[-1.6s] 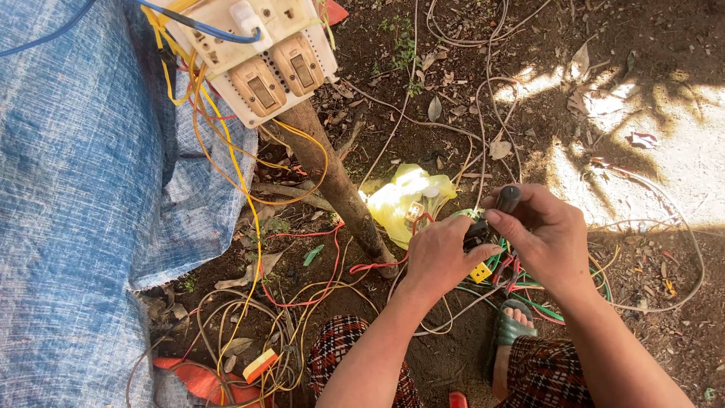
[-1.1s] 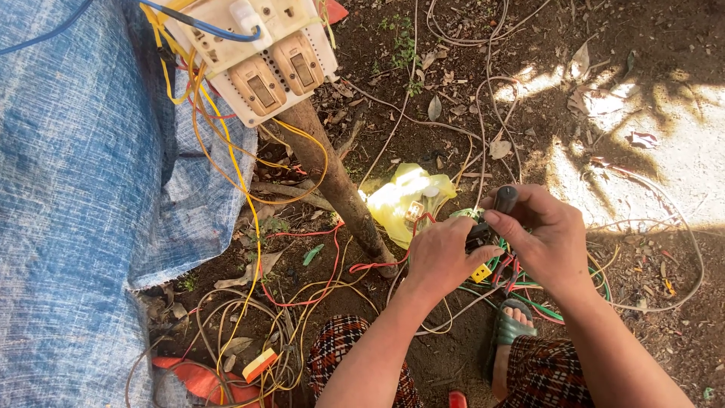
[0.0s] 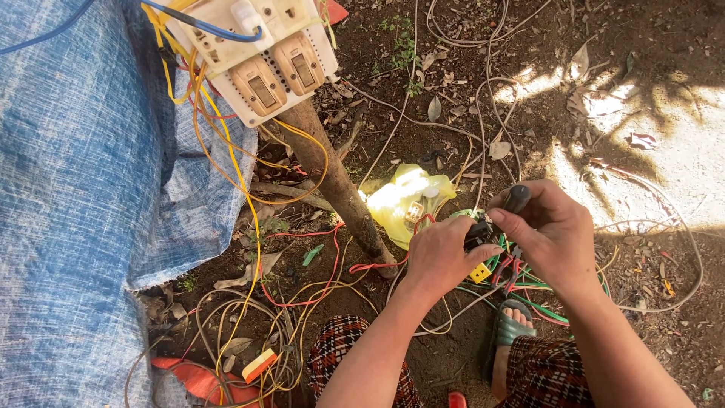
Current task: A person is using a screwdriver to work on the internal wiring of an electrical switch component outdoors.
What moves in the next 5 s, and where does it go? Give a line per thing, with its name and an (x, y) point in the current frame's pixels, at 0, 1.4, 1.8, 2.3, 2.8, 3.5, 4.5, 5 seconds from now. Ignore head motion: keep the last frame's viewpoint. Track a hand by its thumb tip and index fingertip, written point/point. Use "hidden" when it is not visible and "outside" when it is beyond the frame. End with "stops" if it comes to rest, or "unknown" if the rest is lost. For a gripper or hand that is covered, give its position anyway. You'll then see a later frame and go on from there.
black-handled screwdriver: (512, 205) (517, 201) (514, 199) (519, 200) (517, 204) (512, 204) (497, 208) (494, 209)
right hand: (490, 216)/(500, 203) (502, 211)/(507, 194) (503, 211)/(505, 191) (501, 212)/(503, 193) (499, 218)/(503, 197) (497, 221)/(499, 200) (485, 224)/(487, 208) (483, 226)/(483, 211)

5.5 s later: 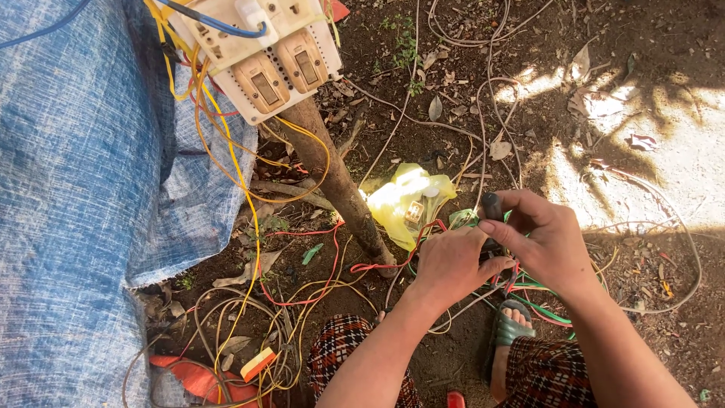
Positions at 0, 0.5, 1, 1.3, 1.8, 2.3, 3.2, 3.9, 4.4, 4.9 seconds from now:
black-handled screwdriver: (492, 211) (495, 209) (498, 208) (508, 204) (505, 199) (501, 200) (509, 202) stops
small black electrical switch: (489, 247) (490, 247) (489, 243) (483, 238) (473, 231) (465, 229) (464, 230) (465, 230) (465, 231) (469, 234)
left hand: (513, 260)/(479, 244) (515, 260)/(479, 245) (511, 257)/(478, 244) (504, 251)/(472, 236) (498, 244)/(467, 238) (486, 235)/(463, 227) (484, 234)/(464, 231) (487, 237)/(464, 230) stops
right hand: (484, 227)/(486, 212) (486, 225)/(489, 210) (486, 224)/(490, 209) (492, 220)/(495, 202) (493, 219)/(493, 195) (489, 216)/(490, 188) (501, 218)/(502, 190) (501, 210)/(504, 180) (498, 209)/(501, 181) (497, 216)/(497, 189)

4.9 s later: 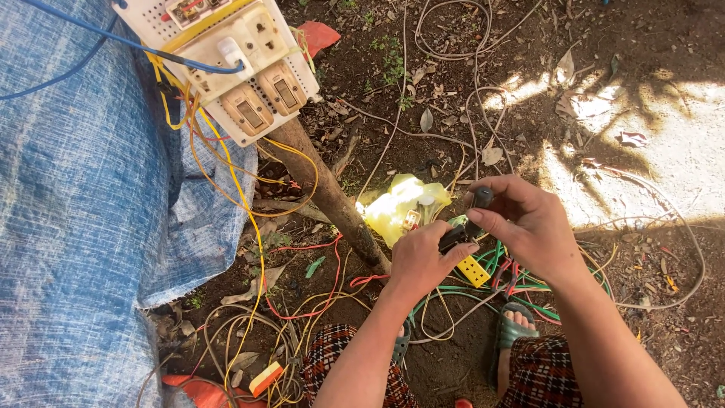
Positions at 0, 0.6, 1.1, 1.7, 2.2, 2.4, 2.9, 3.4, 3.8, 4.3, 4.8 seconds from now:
black-handled screwdriver: (480, 203) (465, 210) (466, 210) (452, 221) (476, 206) (478, 205) (480, 204) (480, 204) (478, 207) (472, 208) (460, 217)
small black electrical switch: (455, 236) (458, 243) (460, 244) (461, 254) (459, 241) (459, 241) (458, 239) (458, 239) (458, 241) stops
left hand: (473, 241)/(452, 233) (476, 251)/(455, 240) (477, 254)/(456, 241) (478, 261)/(457, 249) (478, 249)/(458, 240) (478, 248)/(457, 239) (473, 246)/(455, 237) (474, 247)/(455, 239) stops
right hand: (470, 215)/(469, 191) (460, 226)/(459, 203) (461, 224)/(460, 203) (447, 234)/(448, 214) (467, 221)/(473, 200) (470, 220)/(476, 199) (468, 217)/(469, 193) (468, 219)/(471, 194) (470, 222)/(472, 197) (469, 225)/(467, 200) (455, 233)/(456, 213)

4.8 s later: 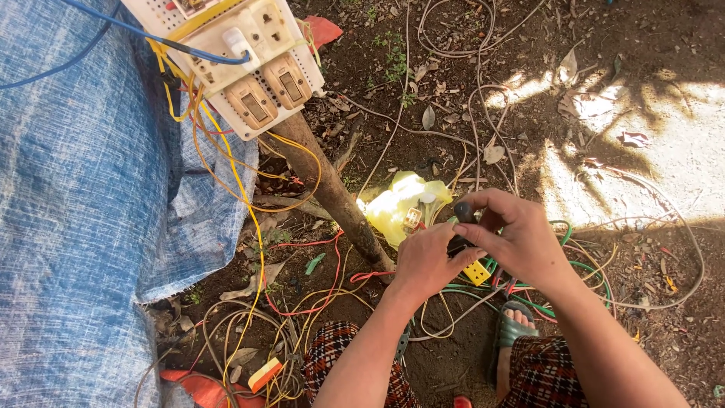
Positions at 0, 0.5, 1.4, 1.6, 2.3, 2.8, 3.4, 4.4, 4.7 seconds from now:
black-handled screwdriver: (464, 214) (492, 200) (488, 204) (491, 202) (485, 207) (483, 208) (482, 208) (450, 231) (454, 231)
small black electrical switch: (459, 244) (460, 236) (459, 235) (459, 235) (459, 237) (461, 239) (461, 241) (460, 260) (462, 261)
left hand: (483, 247)/(461, 240) (479, 243)/(460, 235) (477, 243)/(458, 234) (478, 242)/(458, 235) (477, 243)/(458, 233) (480, 244)/(460, 235) (480, 248)/(459, 237) (473, 252)/(453, 261) (472, 251)/(457, 258)
right hand: (460, 231)/(460, 210) (483, 212)/(489, 192) (481, 217)/(487, 195) (479, 216)/(484, 192) (477, 222)/(481, 199) (474, 224)/(480, 203) (473, 225)/(479, 204) (444, 243)/(447, 223) (448, 241)/(452, 221)

